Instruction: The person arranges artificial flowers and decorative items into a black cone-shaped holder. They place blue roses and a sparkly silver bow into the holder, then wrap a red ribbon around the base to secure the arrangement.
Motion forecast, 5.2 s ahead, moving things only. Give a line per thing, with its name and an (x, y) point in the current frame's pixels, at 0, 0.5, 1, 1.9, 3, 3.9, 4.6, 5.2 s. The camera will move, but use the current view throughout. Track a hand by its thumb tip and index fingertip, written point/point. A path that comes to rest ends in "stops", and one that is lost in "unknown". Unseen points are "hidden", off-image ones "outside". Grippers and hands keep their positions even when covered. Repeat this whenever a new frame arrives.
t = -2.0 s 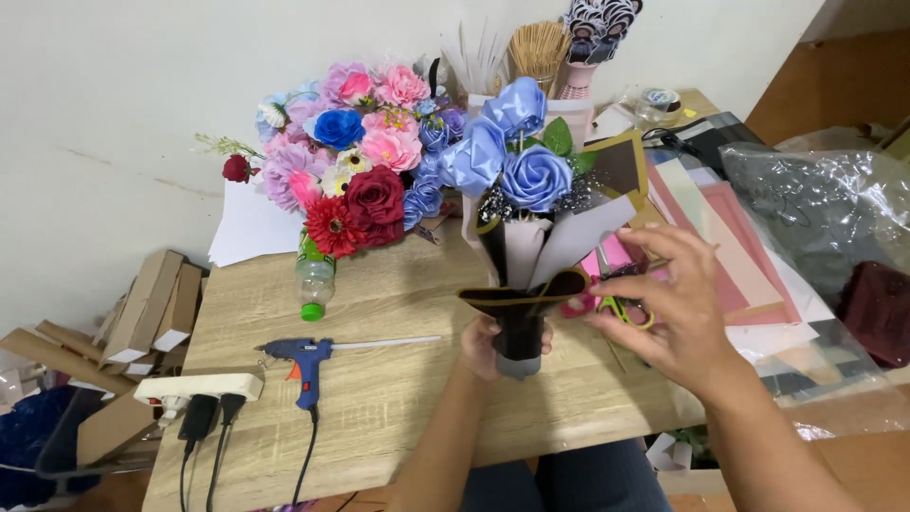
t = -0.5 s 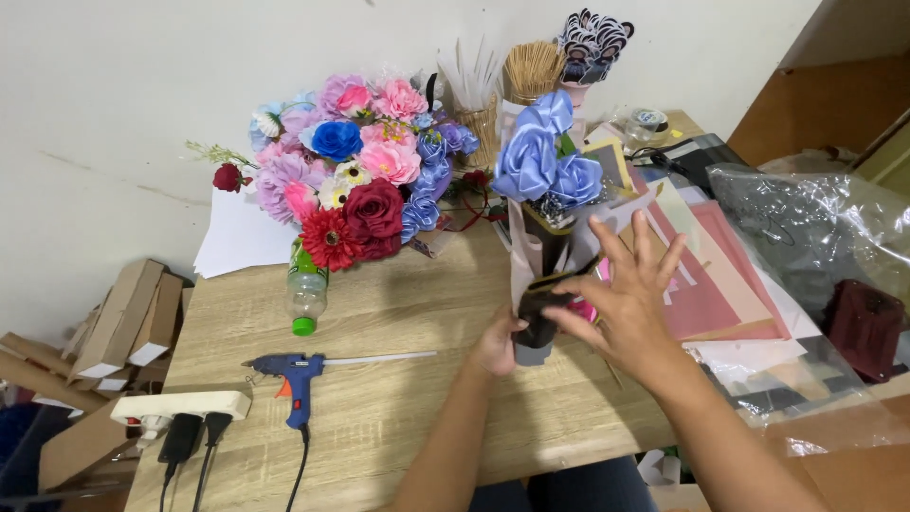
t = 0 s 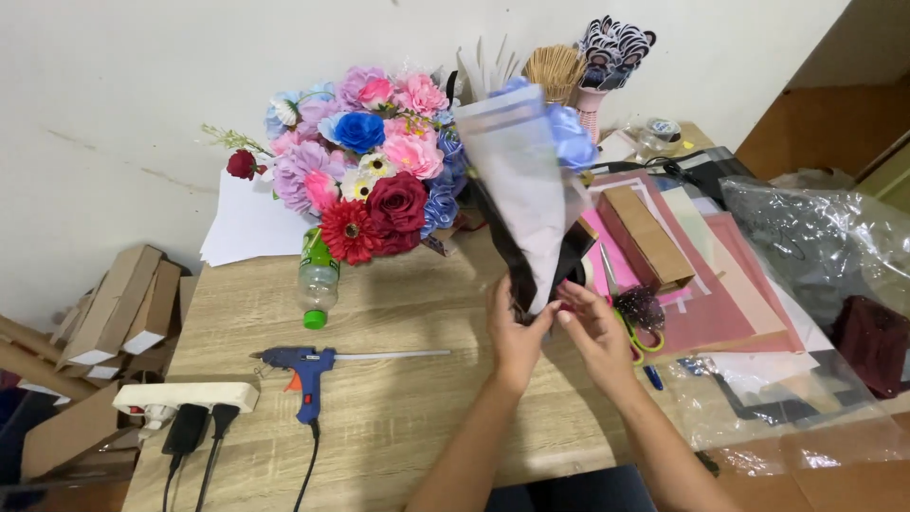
blue rose bouquet in black cone wrap: (529, 206) (561, 212) (522, 207) (587, 233) (523, 311) (536, 317) (539, 305) (534, 310)
black dotted tulle pick: (640, 306) (640, 306) (640, 306) (640, 306) (638, 300) (646, 309) (579, 344) (568, 340)
left hand: (556, 302)/(511, 267) (561, 310)/(524, 274) (541, 307)/(504, 277) (540, 316)/(541, 291) (539, 398)/(513, 365) (539, 408)/(520, 376) (545, 404)/(529, 371) (545, 407)/(525, 365)
right hand: (562, 316)/(570, 282) (558, 313)/(573, 285) (655, 330)/(653, 317) (579, 324)/(607, 279) (646, 312)/(668, 306) (670, 287)/(659, 275) (582, 331)/(552, 307) (577, 330)/(550, 319)

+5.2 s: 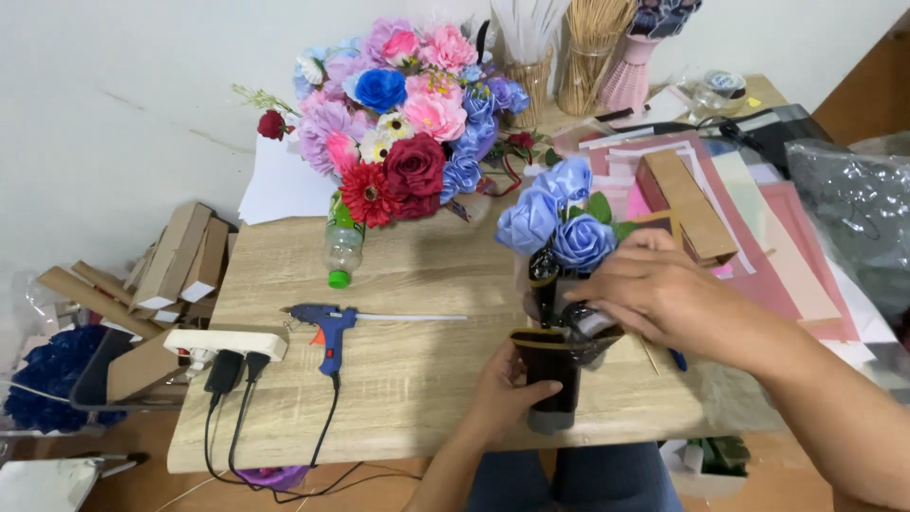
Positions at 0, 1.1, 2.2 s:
blue rose bouquet in black cone wrap: (555, 284) (518, 287) hidden
black dotted tulle pick: (583, 319) (641, 239) (641, 239)
left hand: (558, 383)/(542, 339) (529, 353)/(509, 322) unknown
right hand: (590, 311)/(561, 298) (648, 210)/(643, 186) (543, 28)/(543, 20)

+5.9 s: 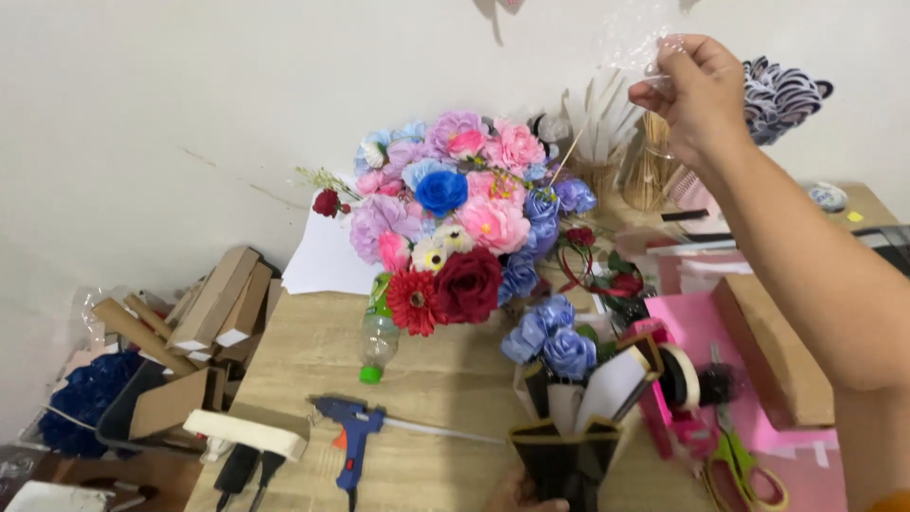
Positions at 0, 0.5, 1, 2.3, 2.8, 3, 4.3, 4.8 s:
blue rose bouquet in black cone wrap: (566, 398) (569, 423) (586, 435) (609, 430) (600, 418) (600, 415) (592, 405) (590, 402)
sparkly silver tulle bow on a stick: (630, 46) (687, 331) (625, 427) (674, 364) (668, 368) (709, 388) (656, 438) (644, 412)
left hand: (565, 504)/(545, 449) outside/(559, 474) outside/(570, 489) outside/(591, 493) outside/(594, 498) outside/(585, 475) outside/(581, 477) outside/(581, 481)
right hand: (659, 52)/(664, 53) (715, 338)/(710, 328) (659, 437)/(648, 426) (695, 476)/(719, 467) (639, 440)/(647, 434) (665, 457)/(667, 449) (636, 506)/(643, 495) (630, 495)/(633, 478)

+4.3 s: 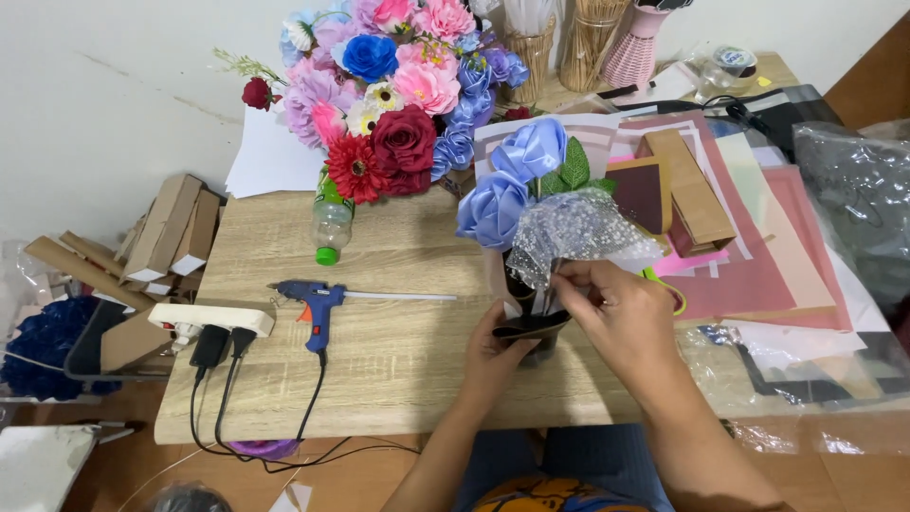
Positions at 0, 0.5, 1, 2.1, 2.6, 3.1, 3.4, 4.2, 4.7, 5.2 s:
blue rose bouquet in black cone wrap: (529, 235) (528, 233) (538, 247) (541, 227) (537, 234) (542, 240) (544, 232) (547, 235) (548, 234) (555, 234)
sparkly silver tulle bow on a stick: (576, 235) (566, 214) (657, 197) (638, 184) (579, 244) (582, 251) (577, 261) (573, 266) (573, 278) (585, 298)
left hand: (543, 334)/(523, 295) (539, 334)/(524, 301) (539, 336)/(528, 313) (546, 341)/(524, 301) (545, 340)/(522, 295) (546, 341)/(523, 295) (546, 339)/(525, 292) (554, 336)/(543, 294) (547, 335)/(536, 310) (550, 341)/(539, 317)
right hand: (558, 280)/(563, 272) (551, 270)/(556, 262) (610, 248)/(611, 235) (577, 250)/(597, 257) (557, 297)/(568, 284) (563, 301)/(589, 312) (560, 309)/(596, 333) (561, 294)/(584, 286) (609, 323)/(610, 304) (578, 288)/(571, 261)

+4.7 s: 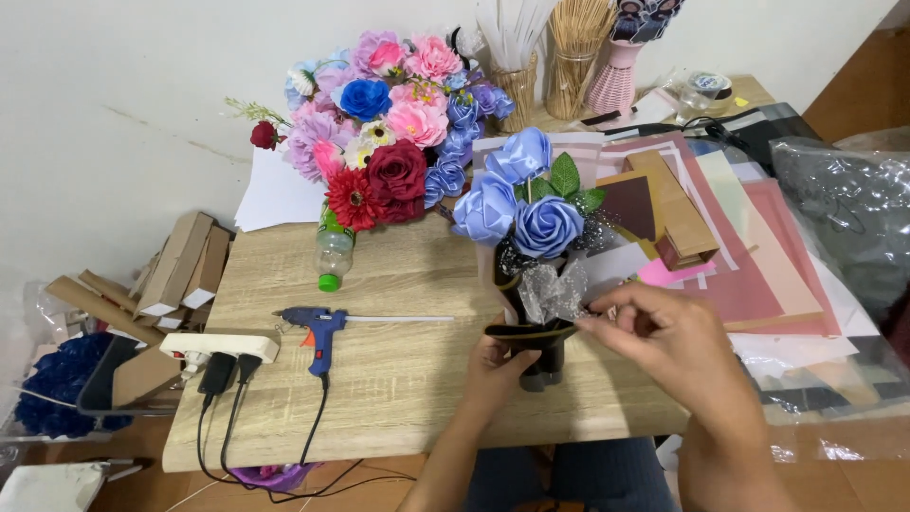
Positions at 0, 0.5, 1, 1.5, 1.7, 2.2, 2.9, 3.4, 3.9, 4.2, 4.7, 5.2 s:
sparkly silver tulle bow on a stick: (553, 292) (559, 307) (554, 296) (555, 296) (552, 295) (552, 287) (558, 288) (551, 280) (538, 283) (548, 285) (538, 272) (525, 291)
left hand: (538, 349)/(527, 327) (541, 355)/(530, 333) (546, 354)/(536, 329) (544, 351)/(534, 327) (541, 349)/(533, 325) (541, 350)/(531, 327) (546, 346)/(538, 324) (542, 346)/(533, 323) (533, 343)/(522, 319) (538, 340)/(526, 311) (528, 321)/(513, 286) (529, 326)/(515, 293)
right hand: (588, 332)/(589, 315) (553, 299)/(544, 273) (565, 290)/(580, 315) (568, 312)/(562, 304) (557, 370)/(554, 309) (568, 336)/(565, 301) (545, 345)/(554, 313) (558, 318)/(576, 320) (638, 288)/(639, 272) (549, 335)/(557, 315) (537, 321)/(548, 287) (537, 327)/(547, 299)

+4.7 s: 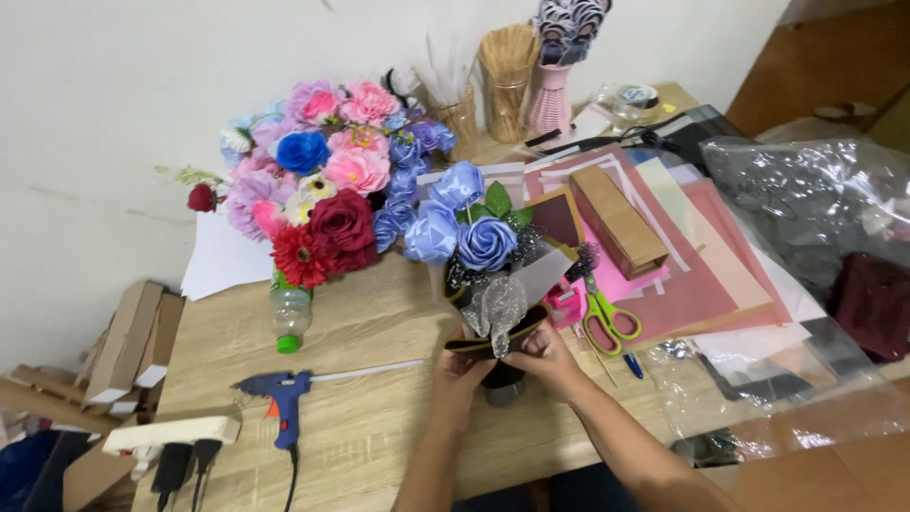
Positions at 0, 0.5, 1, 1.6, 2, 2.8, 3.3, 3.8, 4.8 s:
blue rose bouquet in black cone wrap: (486, 273) (483, 281) (474, 291) (492, 287) (502, 286) (502, 282) (500, 283) (509, 294) (497, 298)
sparkly silver tulle bow on a stick: (498, 306) (487, 328) (472, 345) (500, 322) (511, 324) (508, 319) (510, 324) (536, 332) (524, 340)
left hand: (495, 358)/(475, 323) (496, 364)/(479, 330) (497, 367)/(474, 325) (507, 375)/(486, 338) (502, 383)/(493, 355) (503, 378)/(481, 330) (422, 381)/(460, 328) (454, 321)/(444, 307) (438, 325)/(429, 316)
right hand: (504, 356)/(510, 319) (503, 364)/(510, 332) (501, 379)/(509, 336) (512, 373)/(521, 326) (515, 374)/(521, 329) (526, 359)/(529, 331) (523, 361)/(527, 331) (522, 377)/(523, 331) (506, 385)/(515, 343)

